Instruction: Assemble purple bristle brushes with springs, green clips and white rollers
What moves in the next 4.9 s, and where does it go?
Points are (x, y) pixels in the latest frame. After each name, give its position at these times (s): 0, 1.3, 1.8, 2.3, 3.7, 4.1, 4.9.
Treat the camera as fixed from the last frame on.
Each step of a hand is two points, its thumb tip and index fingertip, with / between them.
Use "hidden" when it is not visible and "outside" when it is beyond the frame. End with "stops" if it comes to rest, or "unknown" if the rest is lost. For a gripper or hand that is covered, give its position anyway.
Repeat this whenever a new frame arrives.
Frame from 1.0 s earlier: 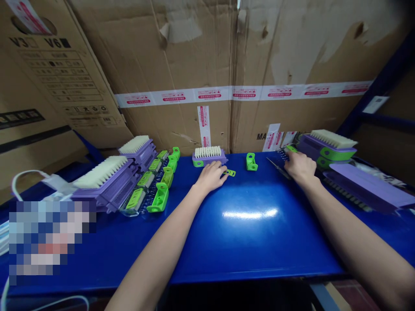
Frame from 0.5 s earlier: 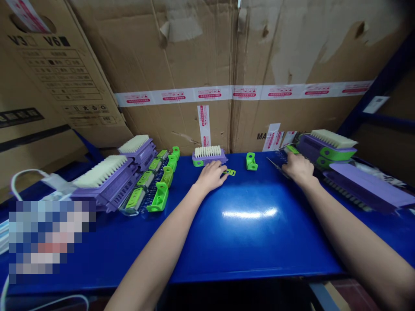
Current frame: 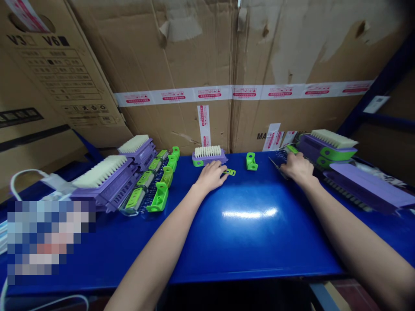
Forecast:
metal coil spring: hidden hidden hidden hidden (249, 150) (239, 163) (234, 160)
metal coil spring: (280, 155) (282, 156) hidden hidden (260, 173) (258, 176) (261, 175)
left hand: (227, 174)/(225, 171) (227, 174)/(225, 171) (227, 174)/(225, 171) (227, 174)/(225, 171) (240, 171)/(233, 157) (243, 167)/(242, 163) (239, 156)/(239, 159)
right hand: (282, 164)/(288, 159) (288, 153)/(294, 151) unknown

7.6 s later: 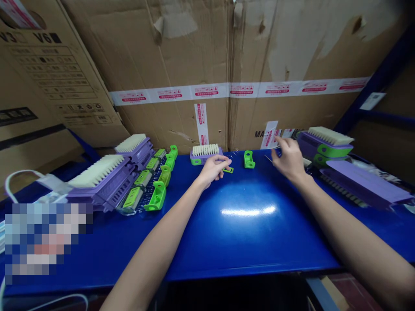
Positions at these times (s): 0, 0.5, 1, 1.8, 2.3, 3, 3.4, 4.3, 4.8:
small flat green clip: (228, 170) (228, 170) (228, 170) (224, 163) (221, 163) (222, 160) (223, 161) (223, 165) (225, 166)
metal coil spring: (227, 159) (223, 161) (221, 147) (233, 161) (238, 161) (246, 157) (242, 160) (240, 160) (239, 164)
left hand: (233, 160)/(229, 159) (228, 158)/(230, 161) (221, 161)/(223, 162) (220, 166)/(228, 165) (226, 165)/(230, 161) (228, 164)/(227, 158) (225, 168)/(224, 150) (224, 166)/(225, 156) (225, 166)/(227, 157)
right hand: (272, 151)/(272, 138) (235, 166)/(233, 159) (237, 158)/(236, 150) (231, 150)/(229, 159) (228, 160)/(230, 158) (230, 162)/(233, 157) (226, 166)/(229, 160) (225, 166)/(228, 160) (227, 166)/(226, 162)

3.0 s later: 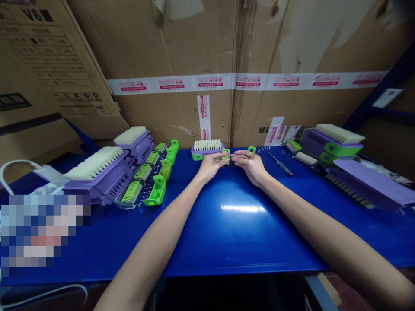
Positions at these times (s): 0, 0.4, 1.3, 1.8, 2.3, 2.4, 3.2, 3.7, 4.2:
small flat green clip: (225, 155) (226, 157) (226, 161) (228, 162) (228, 162) (228, 163) (229, 163) (231, 165) (228, 160)
metal coil spring: (250, 154) (245, 156) (243, 157) (242, 160) (243, 159) (243, 160) (237, 161) (242, 169) (237, 159)
left hand: (230, 161)/(230, 154) (227, 164)/(226, 146) (226, 162)/(227, 152) (226, 162)/(229, 153) (228, 165)/(230, 155) (229, 165)/(230, 154) (229, 167)/(232, 154) (229, 167)/(234, 156) (229, 165)/(228, 151)
right hand: (232, 158)/(236, 153) (228, 162)/(231, 156) (227, 162)/(231, 156) (229, 162)/(228, 158) (229, 164)/(228, 161) (230, 164)/(228, 161) (229, 163)/(229, 155) (229, 164)/(231, 157) (229, 162)/(227, 153)

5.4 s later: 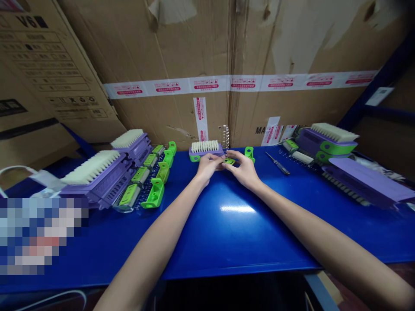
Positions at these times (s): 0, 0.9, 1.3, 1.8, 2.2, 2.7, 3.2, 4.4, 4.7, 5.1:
purple bristle brush: (206, 149) (207, 150) (207, 151) (208, 152) (211, 154) (211, 161) (212, 157) (213, 155) stops
small flat green clip: (230, 162) (246, 154) (241, 160) (242, 159) (242, 159) (236, 162) (235, 154) (227, 151) (224, 151) (222, 149)
metal coil spring: (226, 141) (232, 155) (229, 156) (229, 160) (231, 158) (230, 162) (231, 155) hidden hidden hidden
left hand: (225, 155)/(218, 157) (214, 162)/(211, 149) (217, 161)/(209, 153) (215, 157)/(207, 163) (214, 157)/(204, 165) (224, 170)/(213, 151) (221, 167)/(214, 142) (222, 160)/(210, 145) (219, 159)/(208, 145) (218, 160)/(207, 144)
right hand: (224, 163)/(225, 152) (240, 154)/(244, 142) (240, 156)/(240, 147) (236, 157)/(238, 150) (240, 156)/(241, 150) (233, 159)/(233, 153) (231, 154)/(237, 144) (228, 156)/(226, 150) (224, 163)/(222, 149) (222, 164)/(221, 150)

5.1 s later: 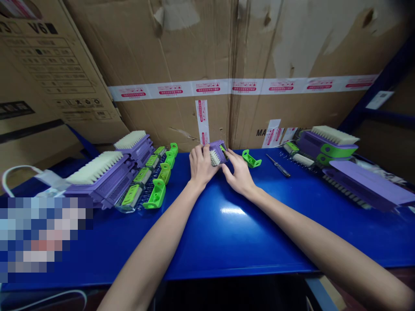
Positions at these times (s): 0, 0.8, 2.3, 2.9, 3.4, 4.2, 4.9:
green U-shaped bracket: (252, 159) (245, 156) (233, 159) stops
white roller block: (302, 160) (302, 160) (302, 160) (302, 160) (302, 160) (302, 159) (244, 162)
left hand: (220, 161)/(208, 145) (211, 160)/(201, 144) (213, 163)/(205, 145) stops
right hand: (223, 165)/(222, 152) (247, 161)/(251, 146) (235, 155)/(246, 136) (239, 159)/(244, 144) (264, 149)/(266, 144) (294, 151)/(291, 146) (245, 163)/(242, 156)

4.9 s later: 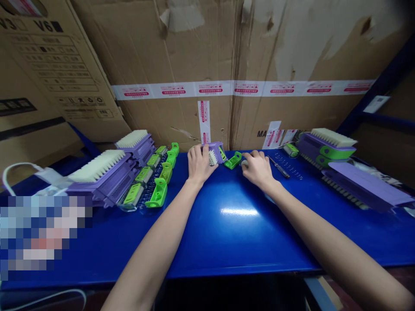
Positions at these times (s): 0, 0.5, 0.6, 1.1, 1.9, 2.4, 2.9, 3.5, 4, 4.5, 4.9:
white roller block: (246, 162) (247, 157) (249, 156) (252, 161) (237, 161) (234, 171) (236, 166) (239, 157) stops
clear plastic cover: hidden (247, 161) (250, 158) (251, 169) (254, 166) (256, 165) (256, 165) hidden hidden hidden hidden
left hand: (214, 163)/(208, 146) (214, 163)/(208, 145) (214, 163)/(208, 146) (214, 163)/(207, 145) (214, 162)/(207, 145) (214, 163)/(207, 145) (215, 163)/(209, 145) (220, 167)/(220, 150) (224, 169)/(224, 150) stops
right hand: (246, 164)/(243, 157) (250, 150)/(249, 149) (253, 149)/(249, 151) (245, 160)/(250, 154) (236, 162)/(232, 156) (232, 170)/(227, 162) (233, 165)/(230, 158) (237, 154)/(241, 146) (233, 160)/(237, 146) (234, 160)/(239, 142) (237, 161)/(238, 139)

